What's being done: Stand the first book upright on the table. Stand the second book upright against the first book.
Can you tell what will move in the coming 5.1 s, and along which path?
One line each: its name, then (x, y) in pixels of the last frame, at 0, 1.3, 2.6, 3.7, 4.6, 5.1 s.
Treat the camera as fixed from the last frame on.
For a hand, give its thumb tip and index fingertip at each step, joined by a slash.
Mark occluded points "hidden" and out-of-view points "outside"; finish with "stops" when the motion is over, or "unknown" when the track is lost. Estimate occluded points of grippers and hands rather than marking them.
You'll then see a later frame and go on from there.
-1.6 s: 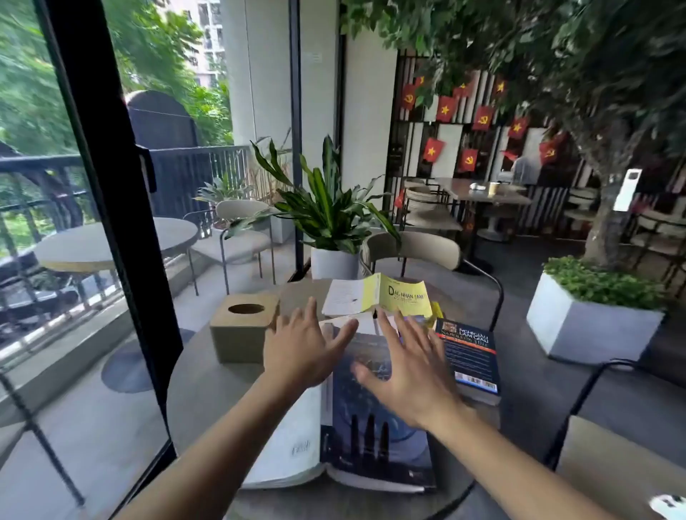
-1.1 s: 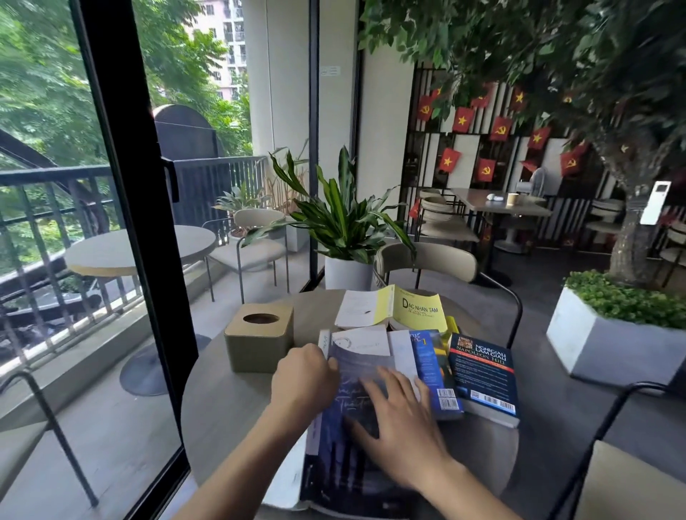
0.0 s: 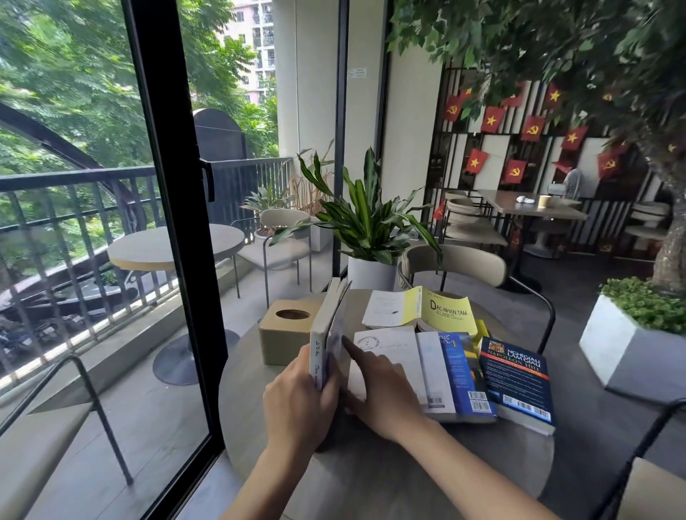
navy and white paperback: (326, 341) (331, 343) (340, 342) (338, 336) (346, 329) (343, 319)
white book with circle drawing: (386, 362) (357, 357) (352, 349) (347, 337) (355, 328) (350, 318)
pale lavender-white book: (434, 371) (434, 371) (413, 372) (397, 326) (365, 328) (362, 320)
left hand: (333, 360)/(320, 375) (356, 347)/(333, 327) (354, 378)/(338, 334) (358, 379)/(334, 339) (393, 368)/(347, 322) (390, 333)/(349, 307)
right hand: (342, 385)/(345, 332) (357, 379)/(359, 368) (389, 403)/(387, 356) (406, 334)/(414, 330) (336, 395)/(345, 351) (330, 388)/(352, 345)

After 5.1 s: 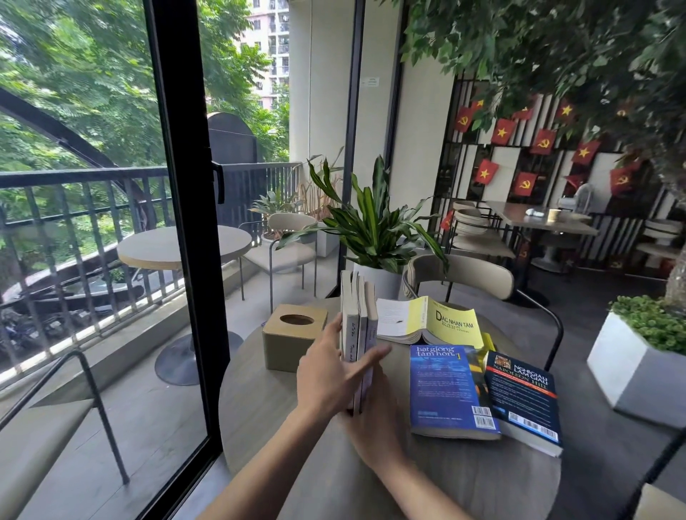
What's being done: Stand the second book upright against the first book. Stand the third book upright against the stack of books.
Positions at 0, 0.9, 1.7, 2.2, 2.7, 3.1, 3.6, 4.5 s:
navy and white paperback: (348, 327) (350, 334) (349, 338) (353, 337) (351, 318) (357, 315) (359, 330) (364, 314)
white book with circle drawing: (357, 327) (360, 335) (360, 338) (366, 337) (364, 318) (367, 317) (371, 332) (377, 317)
pale lavender-white book: (368, 329) (370, 336) (371, 340) (377, 338) (373, 319) (376, 318) (380, 334) (386, 316)
bright blue paperback: (450, 389) (448, 379) (439, 350) (396, 338) (385, 317) (388, 317) (396, 335) (393, 303)
left hand: (395, 343)/(354, 315) (372, 379)/(349, 341) (372, 389)/(345, 350) (373, 371)/(353, 335) (400, 334)/(361, 291) (391, 337)/(368, 310) (394, 374)/(350, 322) (390, 360)/(351, 316)
right hand: (332, 397)/(355, 353) (416, 392)/(426, 358) (444, 357)/(464, 352) (384, 373)/(387, 338) (340, 374)/(363, 340) (352, 376)/(363, 355) (399, 412)/(404, 355) (400, 319)/(431, 304)

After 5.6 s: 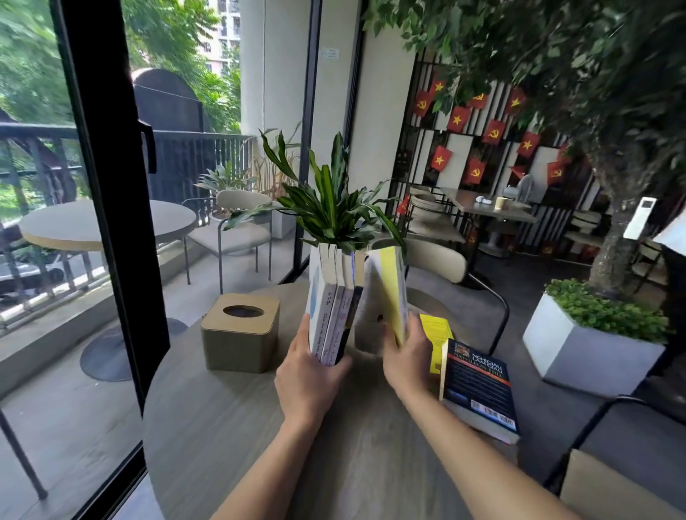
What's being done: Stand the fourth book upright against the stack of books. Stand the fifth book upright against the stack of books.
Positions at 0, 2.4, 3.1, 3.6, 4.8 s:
white book with circle drawing: (334, 309) (336, 315) (337, 322) stops
pale lavender-white book: (344, 310) (345, 316) (347, 322) (341, 325) (347, 325)
bright blue paperback: (355, 310) (356, 318) (358, 323) stops
pale yellow and white paperback: (384, 300) (375, 325) (381, 325) (379, 330) (374, 328)
thick black book with red stripe: (479, 388) (479, 388) (479, 388) (475, 387) (389, 326)
left hand: (349, 356)/(307, 308) (377, 342)/(318, 306) (370, 385)/(316, 329) (363, 381)/(313, 334) (367, 385)/(314, 327)
right hand: (385, 326)/(392, 319) (349, 379)/(357, 347) (338, 337)/(367, 300) (457, 368)/(504, 379) (376, 344)/(393, 333)

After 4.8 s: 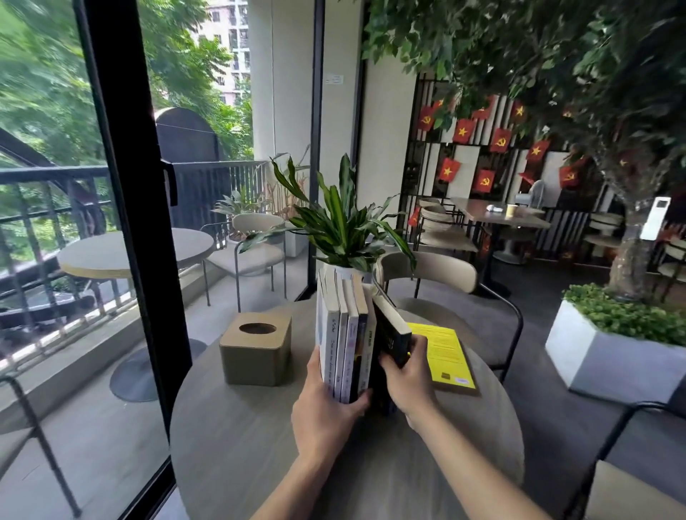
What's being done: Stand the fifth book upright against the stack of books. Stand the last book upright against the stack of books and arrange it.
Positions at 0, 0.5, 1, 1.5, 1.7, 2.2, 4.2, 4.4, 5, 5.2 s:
navy and white paperback: (329, 335) (328, 338) (326, 313) (324, 316) (325, 325) (323, 332) (334, 305) (334, 303) (331, 340) (329, 339)
white book with circle drawing: (342, 337) (341, 338) (338, 316) (336, 319) (337, 328) (334, 334) (344, 309) (344, 308) (343, 340) (340, 340)
pale lavender-white book: (352, 338) (350, 340) (347, 318) (346, 321) (347, 329) (344, 335) (352, 312) (352, 311) (353, 341) (350, 340)
bright blue paperback: (361, 338) (360, 341) (356, 319) (355, 322) (357, 330) (354, 336) (362, 314) (361, 314) (363, 342) (361, 341)
pale yellow and white paperback: (370, 339) (369, 347) (364, 324) (364, 331) (366, 340) (364, 343) (371, 321) (370, 320) (372, 346) (370, 345)
thick black book with red stripe: (392, 338) (382, 350) (375, 330) (378, 336) (378, 345) (378, 350) (387, 326) (386, 326) (385, 348) (383, 347)
bright yellow book: (442, 356) (442, 356) (442, 356) (442, 356) (442, 356) (433, 351) (407, 319) (406, 320) (400, 337) (397, 336)
left hand: (372, 393)/(321, 340) (358, 365)/(338, 340) (388, 325)/(330, 302) (389, 348)/(326, 307) (389, 377)/(319, 327) (386, 400)/(320, 345) (404, 337)/(328, 292) (404, 340)/(332, 294) (355, 377)/(324, 296) (344, 398)/(318, 310)
right hand: (380, 355)/(396, 344) (336, 396)/(372, 342) (347, 365)/(371, 345) (338, 400)/(361, 356) (394, 404)/(398, 358) (410, 366)/(468, 349) (342, 375)/(375, 340) (343, 383)/(376, 343) (341, 394)/(378, 343) (345, 395)/(382, 342)

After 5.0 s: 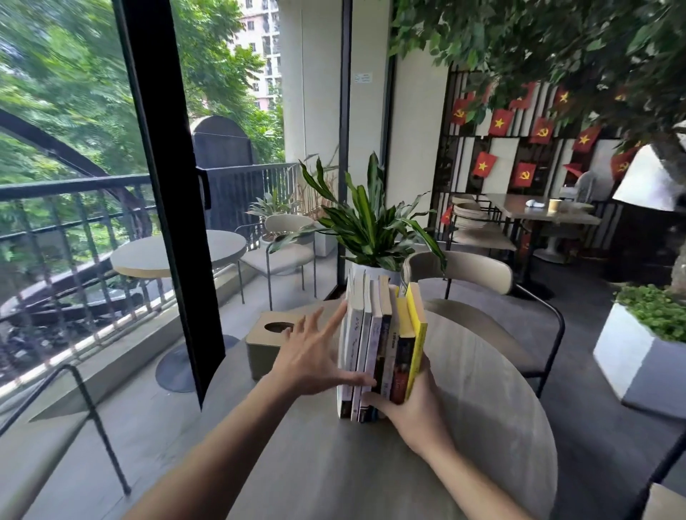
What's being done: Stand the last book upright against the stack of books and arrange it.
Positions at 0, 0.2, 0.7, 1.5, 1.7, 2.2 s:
bright blue paperback: (383, 344) (381, 343) (374, 343) stops
tan tissue box: (274, 344) (274, 344) (291, 345) (294, 357) stops
left hand: (374, 380)/(344, 297) (363, 400)/(339, 311) (369, 402)/(344, 327) (364, 394)/(342, 320) stops
right hand: (360, 395)/(399, 345) (365, 397)/(403, 344) (386, 393)/(398, 348) (380, 385)/(399, 339) stops

